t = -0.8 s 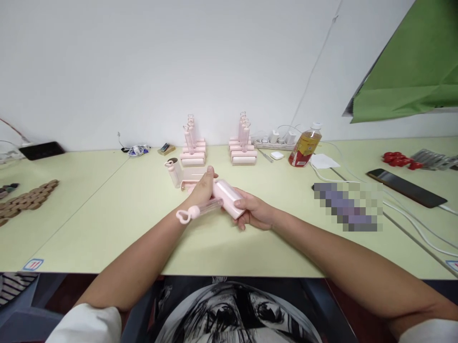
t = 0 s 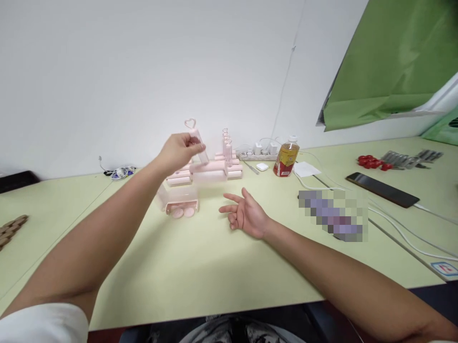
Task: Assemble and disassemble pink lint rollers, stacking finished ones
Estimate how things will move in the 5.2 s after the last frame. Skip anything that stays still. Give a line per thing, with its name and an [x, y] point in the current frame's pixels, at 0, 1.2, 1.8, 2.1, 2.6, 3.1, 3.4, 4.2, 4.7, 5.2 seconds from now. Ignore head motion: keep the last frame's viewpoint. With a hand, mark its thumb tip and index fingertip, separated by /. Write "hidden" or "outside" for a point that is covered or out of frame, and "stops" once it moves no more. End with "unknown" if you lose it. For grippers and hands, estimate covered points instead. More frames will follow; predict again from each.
pink lint roller with heart handle: [205, 167] [205, 153] stops
white adhesive roll: [160, 192] [160, 192] [160, 192] [161, 187] [238, 207] [229, 215] [228, 216] [224, 220] stops
pink round end cap: [189, 212] [189, 212] [189, 212] [189, 212] [192, 211] [196, 211] [199, 210] [207, 209] [214, 211] [215, 210]
left hand: [205, 149]/[200, 150] [207, 148]/[200, 149] [164, 179]/[153, 179] [162, 182]/[155, 178] [216, 213]/[210, 210] [192, 218]/[189, 225] [204, 212]/[199, 217] [208, 205]/[201, 208] [215, 213]/[209, 211] [218, 223]/[205, 198]
right hand: [240, 189]/[223, 196] [221, 210]/[215, 210] [220, 214]/[215, 211] [220, 214]/[216, 211] [234, 201]/[227, 197] [223, 216]/[222, 210] [221, 221]/[222, 215] [218, 232]/[217, 221] stops

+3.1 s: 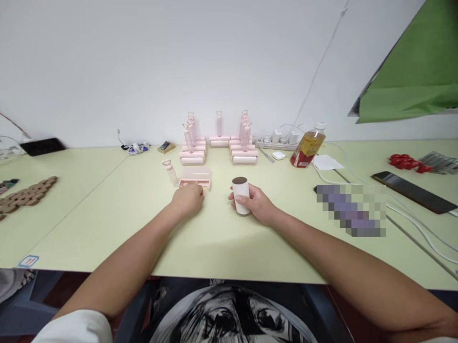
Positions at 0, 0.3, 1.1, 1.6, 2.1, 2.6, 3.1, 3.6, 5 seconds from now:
pink round end cap: [208, 188] [211, 188] [220, 187] [227, 189] [228, 190] [235, 188] [235, 189] [238, 186] hidden
left hand: [202, 196]/[199, 202] [216, 190]/[210, 195] [222, 183]/[214, 186] [228, 192]/[222, 190] [230, 202]/[218, 177] [203, 187]/[206, 182] [196, 195]/[193, 200] [219, 189]/[222, 185] [221, 190]/[212, 187]
right hand: [234, 196]/[233, 192] [232, 200]/[233, 196] [228, 210]/[227, 201] [226, 211]/[228, 203] [227, 208]/[228, 202] [229, 200]/[231, 195] [229, 201]/[231, 196] [231, 197]/[232, 192] [245, 188]/[246, 183]

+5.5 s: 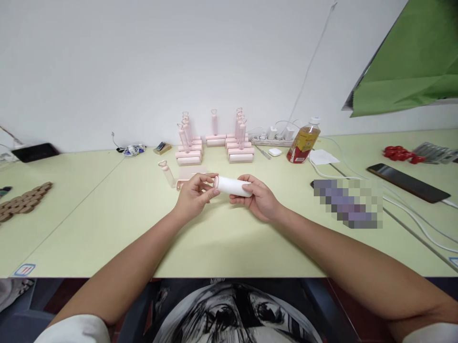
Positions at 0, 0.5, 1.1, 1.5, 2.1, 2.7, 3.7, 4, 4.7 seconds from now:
white adhesive roll: [234, 187] [239, 180] [237, 182] [234, 188] [232, 195] [229, 203] [236, 214] [239, 217] [237, 212]
pink round end cap: [216, 182] [223, 173] [221, 177] [216, 186] hidden hidden hidden hidden hidden
pink roller housing: [182, 184] [189, 184] [195, 185] [200, 193] [209, 215] [217, 216] [231, 226] [233, 229] [231, 224]
left hand: [220, 191]/[211, 185] [214, 182]/[192, 163] [205, 186]/[206, 176] [199, 195]/[197, 194] [212, 198]/[216, 194] [208, 195]/[213, 190] [216, 210]/[224, 207] [217, 212]/[224, 212] [225, 208]/[223, 203]
right hand: [241, 186]/[240, 181] [247, 179]/[247, 176] [245, 182]/[245, 176] [241, 189]/[242, 177] [236, 182]/[238, 182] [230, 189]/[229, 189] [231, 217]/[221, 188] [235, 220]/[218, 197] [233, 217]/[221, 185]

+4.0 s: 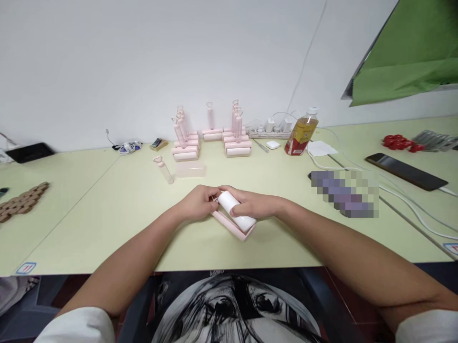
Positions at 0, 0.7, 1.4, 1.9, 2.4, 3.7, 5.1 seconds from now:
white adhesive roll: [236, 211] [234, 206] [235, 209] [235, 211] [238, 208] [237, 209] [231, 199]
pink roller housing: [230, 223] [227, 217] [226, 218] [227, 219] [232, 217] [234, 222] [222, 200]
left hand: [214, 206]/[221, 207] [222, 203]/[221, 198] [228, 193]/[227, 195] [229, 197]/[221, 200] [226, 191]/[221, 192] [237, 205]/[226, 185] [218, 184]/[209, 171]
right hand: [232, 214]/[216, 192] [230, 211]/[218, 180] [233, 219]/[209, 183] [237, 222]/[208, 188] [238, 216]/[214, 184] [235, 215]/[218, 197] [231, 195]/[229, 171]

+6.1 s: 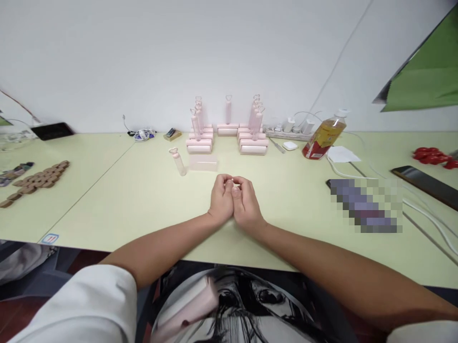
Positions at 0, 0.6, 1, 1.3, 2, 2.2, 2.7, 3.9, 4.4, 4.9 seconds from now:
white adhesive roll: [182, 301] [182, 301] [206, 297] [224, 295] [271, 287] [256, 205] [252, 179] [245, 185] [244, 180] [245, 175]
pink roller housing: [190, 313] [190, 313] [216, 305] [236, 298] [285, 281] [273, 207] [262, 179] [254, 190] [249, 187] [255, 176]
clear handle with pink heart loop: [178, 161] [178, 161] [178, 161] [178, 161] [178, 161] [178, 161] [178, 161] [222, 186] [220, 181] [228, 186]
left hand: [231, 182]/[233, 183] [210, 159]/[212, 165] [214, 162]/[215, 170] [216, 162]/[217, 169] [219, 163]/[219, 170] [221, 165]/[221, 170] [177, 152]/[166, 139] [227, 177]/[216, 189] [221, 172]/[217, 182] [226, 173]/[230, 183]
right hand: [234, 191]/[232, 182] [219, 221]/[212, 209] [223, 248]/[205, 240] [216, 292]/[197, 268] [279, 306]/[257, 278] [261, 202]/[248, 190] [249, 176]/[249, 174] [252, 170]/[251, 164] [254, 179]/[254, 165] [231, 201]/[227, 190]

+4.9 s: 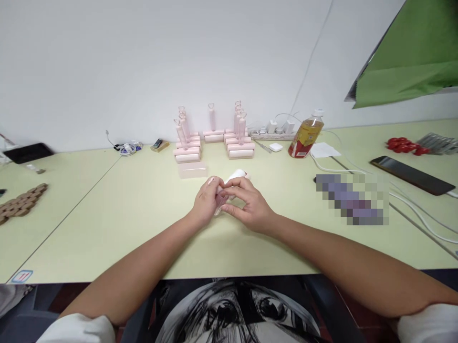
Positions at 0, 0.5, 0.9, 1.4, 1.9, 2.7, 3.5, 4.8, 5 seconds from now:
white adhesive roll: [235, 177] [235, 177] [235, 177] [235, 177] [235, 177] [235, 177] [235, 190] [253, 168] [255, 169]
pink roller housing: [245, 177] [245, 177] [245, 177] [245, 177] [245, 177] [245, 177] [233, 198] [246, 174] [247, 175]
clear handle with pink heart loop: [218, 193] [223, 189] [224, 191] [226, 195] [227, 197] [228, 191] [218, 176] [220, 178] [222, 179]
left hand: [216, 179]/[222, 189] [211, 176]/[223, 184] [227, 185]/[220, 190] [223, 187]/[211, 202] [226, 188]/[215, 203] [224, 183]/[213, 198] [205, 167]/[200, 187] [209, 175]/[202, 189] [211, 177]/[204, 191]
right hand: [224, 207]/[219, 197] [230, 199]/[229, 194] [229, 200]/[227, 193] [231, 203]/[226, 193] [231, 204]/[226, 194] [238, 186]/[231, 185] [238, 199]/[237, 184] [248, 170]/[249, 174] [246, 171]/[248, 173]

